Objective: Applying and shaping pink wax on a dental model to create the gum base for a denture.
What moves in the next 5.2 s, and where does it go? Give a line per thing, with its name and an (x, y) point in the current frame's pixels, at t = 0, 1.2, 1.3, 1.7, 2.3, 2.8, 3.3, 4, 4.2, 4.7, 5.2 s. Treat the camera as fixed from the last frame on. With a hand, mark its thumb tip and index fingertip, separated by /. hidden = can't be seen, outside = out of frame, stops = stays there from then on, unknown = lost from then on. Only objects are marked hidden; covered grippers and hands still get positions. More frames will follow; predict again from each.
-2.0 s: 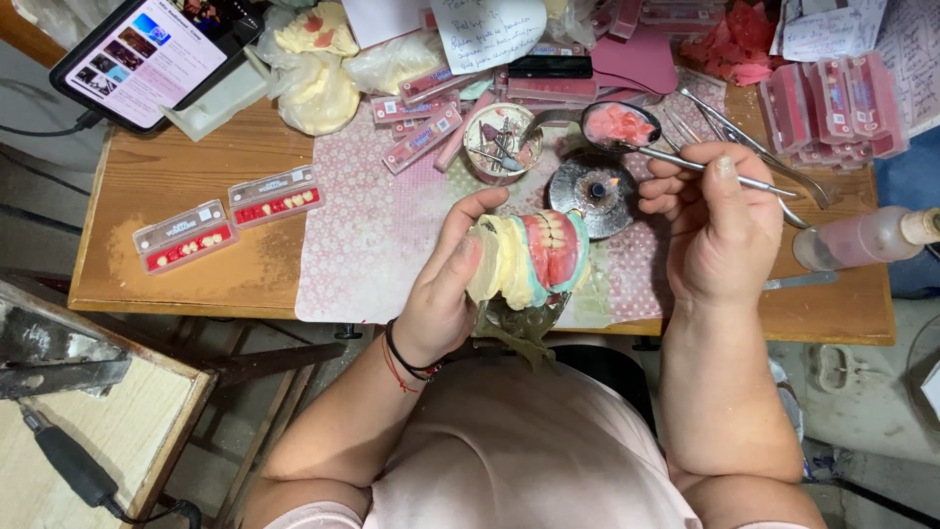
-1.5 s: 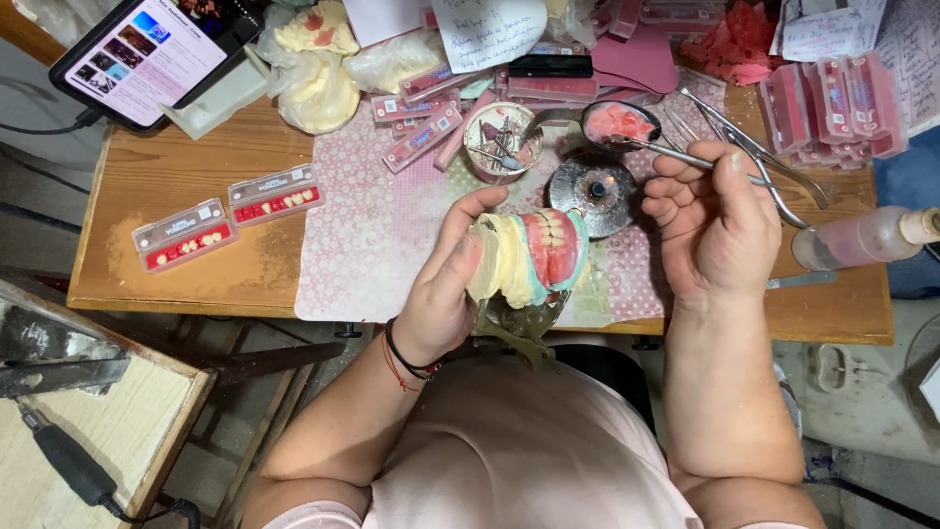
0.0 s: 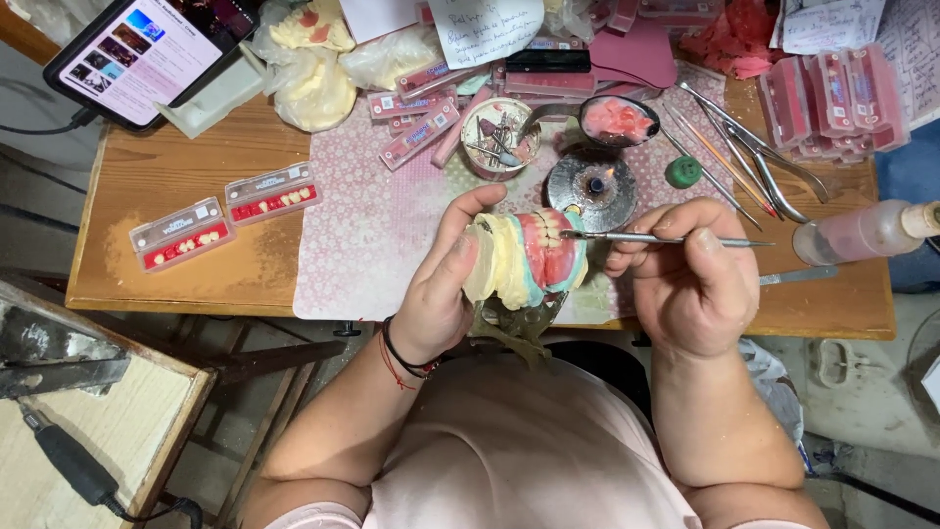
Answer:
metal wax knife: (664, 240) (689, 187) (689, 187) (689, 191) (691, 192) (679, 254) (675, 250) (678, 237) (730, 175) (700, 162) (685, 154)
right hand: (703, 236)/(668, 230) (721, 178)/(682, 179) (721, 177)/(682, 177) (720, 179)/(682, 181) (724, 181)/(683, 181) (702, 247)/(671, 248) (701, 243)/(670, 244) (726, 225)/(684, 227) (751, 166)/(721, 163) (719, 153)/(694, 149) (725, 147)/(685, 146)

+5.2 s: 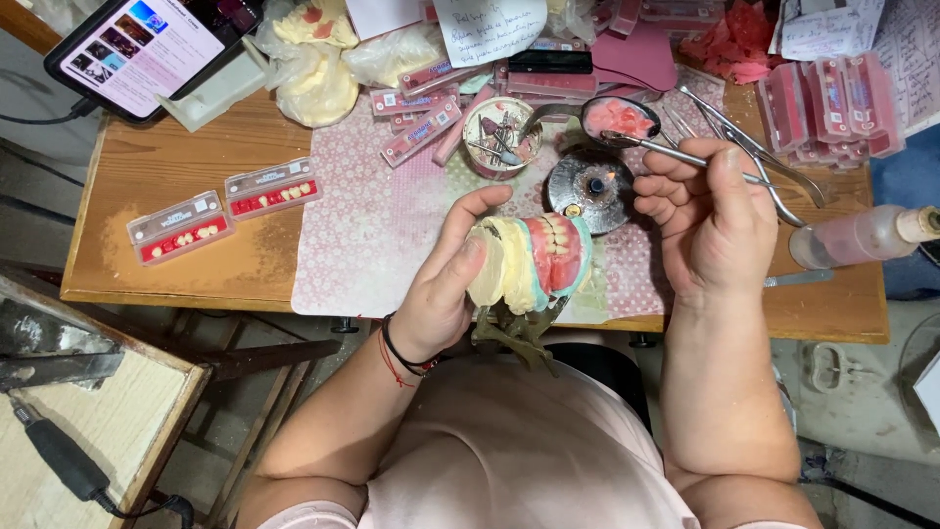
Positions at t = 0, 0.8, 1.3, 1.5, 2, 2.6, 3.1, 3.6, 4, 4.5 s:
metal wax knife: (686, 157) (686, 183) (677, 246) (679, 254) (682, 250) (649, 237) (649, 229) (658, 232) (663, 239) (663, 241)
right hand: (726, 151)/(686, 149) (725, 164)/(687, 174) (712, 235)/(675, 240) (707, 249)/(675, 249) (720, 245)/(686, 244) (696, 222)/(655, 228) (692, 217)/(655, 220) (706, 218)/(676, 218) (707, 222)/(679, 223) (706, 226)/(683, 224)

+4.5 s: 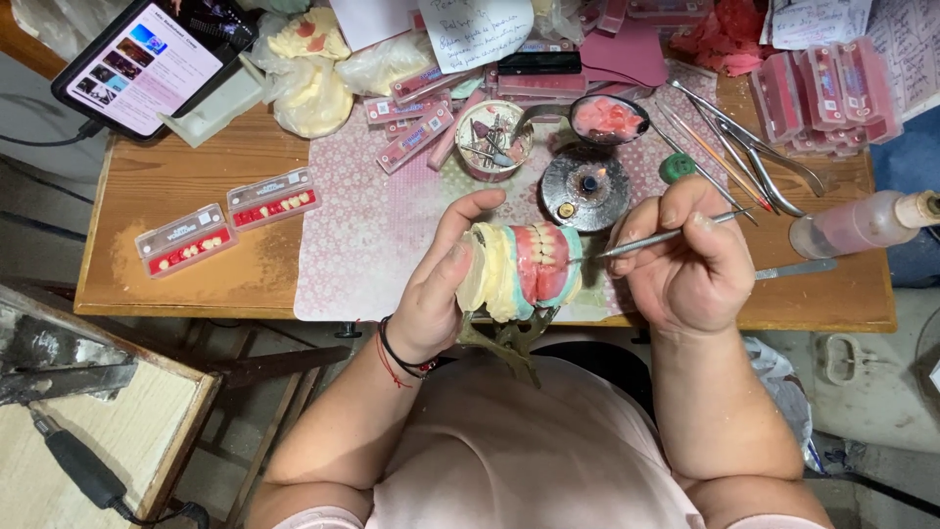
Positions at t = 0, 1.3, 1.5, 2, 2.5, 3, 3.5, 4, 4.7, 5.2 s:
dental model on hinged articulator: (519, 273) (519, 275) (514, 270) (442, 245) (432, 266) (447, 275) (450, 277) (460, 274) (471, 267) (469, 267)
metal wax knife: (656, 238) (719, 161) (723, 167) (599, 256) (592, 305) (552, 308) (546, 319) (724, 179) (721, 184) (746, 221)
left hand: (475, 252)/(505, 196) (467, 253)/(497, 199) (461, 251)/(488, 195) (381, 293)/(400, 186) (466, 347)/(334, 216) (498, 334)/(359, 231) (507, 328)/(376, 234) (504, 325)/(394, 239) (510, 316)/(416, 220) (509, 315)/(428, 218)
right hand: (698, 222)/(675, 220) (738, 149)/(718, 149) (743, 156)/(723, 155) (533, 319)/(582, 308) (575, 312)/(542, 242) (563, 324)/(536, 291) (554, 335)/(530, 303) (713, 159)/(701, 151) (712, 186)/(700, 170) (754, 227)/(716, 198)

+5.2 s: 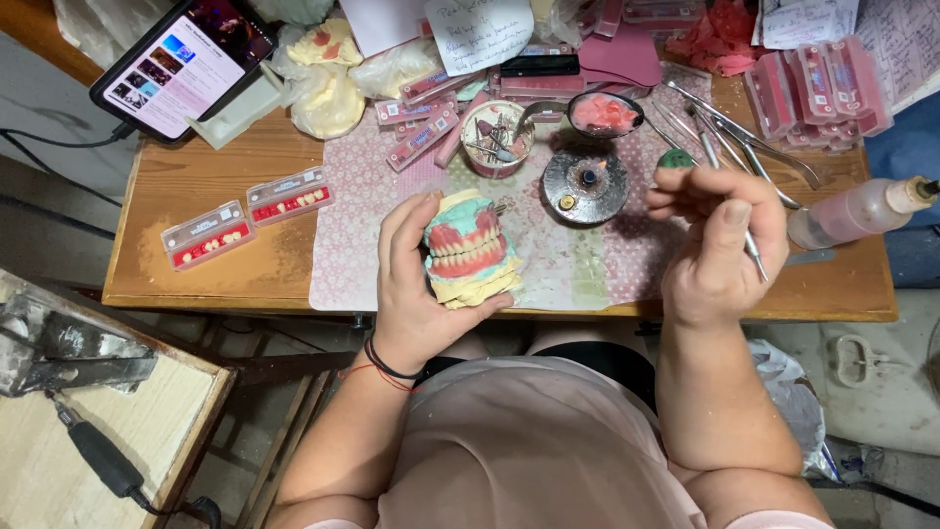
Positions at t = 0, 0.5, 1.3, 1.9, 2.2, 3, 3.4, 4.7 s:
dental model on hinged articulator: (470, 250) (466, 248) (475, 265) (474, 267) (472, 265) (461, 251) (443, 199) (457, 173)
metal wax knife: (730, 198) (547, 238) (552, 246) (552, 247) (550, 247) (544, 244) (524, 247) (650, 219)
left hand: (509, 296)/(430, 203) (505, 293)/(430, 196) (511, 313)/(457, 224) (511, 312)/(455, 225) (508, 315)/(453, 226) (439, 235)/(441, 175) (421, 173)/(387, 101) (459, 146)/(449, 67)
right hand: (736, 203)/(703, 179) (492, 313)/(537, 262) (502, 320)/(549, 273) (498, 321)/(547, 274) (497, 322)/(544, 276) (493, 313)/(536, 270) (481, 304)/(516, 273) (648, 211)/(638, 197)

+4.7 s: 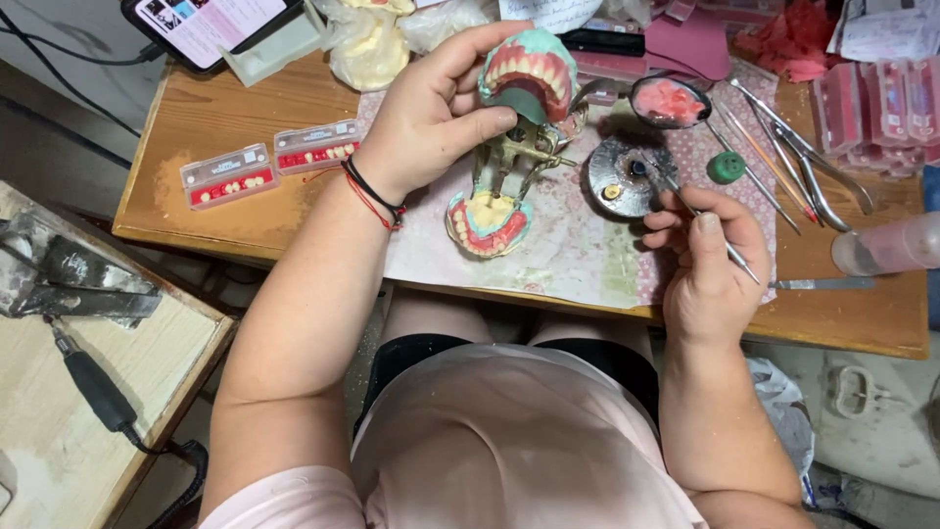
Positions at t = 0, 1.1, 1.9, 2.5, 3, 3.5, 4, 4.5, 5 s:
metal wax knife: (702, 223) (603, 290) (569, 291) (581, 269) (577, 278) (578, 281) (566, 294) (558, 297) (555, 294)
left hand: (517, 117)/(521, 28) (518, 296)/(493, 225) (514, 252)/(498, 234) (514, 254)/(496, 234) (512, 252)/(494, 230) (513, 253)/(495, 230) (512, 251)/(498, 232) stops
right hand: (703, 214)/(691, 199) (583, 289)/(609, 291) (545, 284)/(568, 295) (550, 259)/(583, 268) (553, 267)/(582, 277) (549, 272)/(579, 281) (544, 282)/(567, 294) (538, 283)/(563, 295) (534, 280)/(561, 297)

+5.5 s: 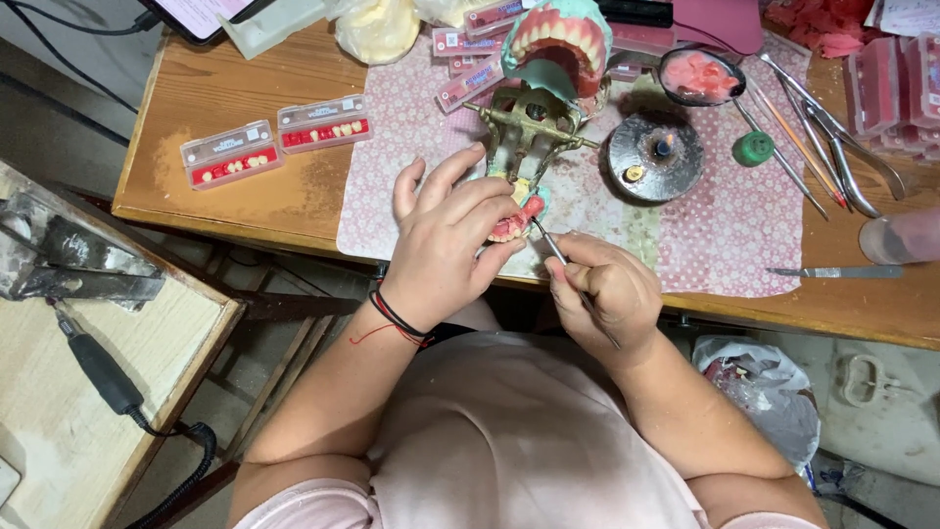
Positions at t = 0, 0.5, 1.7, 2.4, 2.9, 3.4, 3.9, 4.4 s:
metal wax knife: (574, 282) (583, 283) (599, 261) (576, 201) (767, 246) outside (817, 189) (751, 191)
small strip of pink wax: hidden (529, 207) (529, 207) (529, 184) (709, 178) hidden hidden hidden
left hand: (521, 232)/(516, 215) (529, 240)/(508, 216) (523, 237)/(511, 213) (524, 242)/(502, 213) (522, 250)/(508, 210) (530, 246)/(509, 207) (522, 244)/(502, 208) (526, 241)/(504, 189)
right hand: (554, 266)/(579, 281) (563, 264)/(584, 280) (573, 247)/(601, 264) (525, 198)/(563, 209) (694, 186)/(734, 244) outside (792, 235)/(853, 111) (755, 202)/(756, 193)

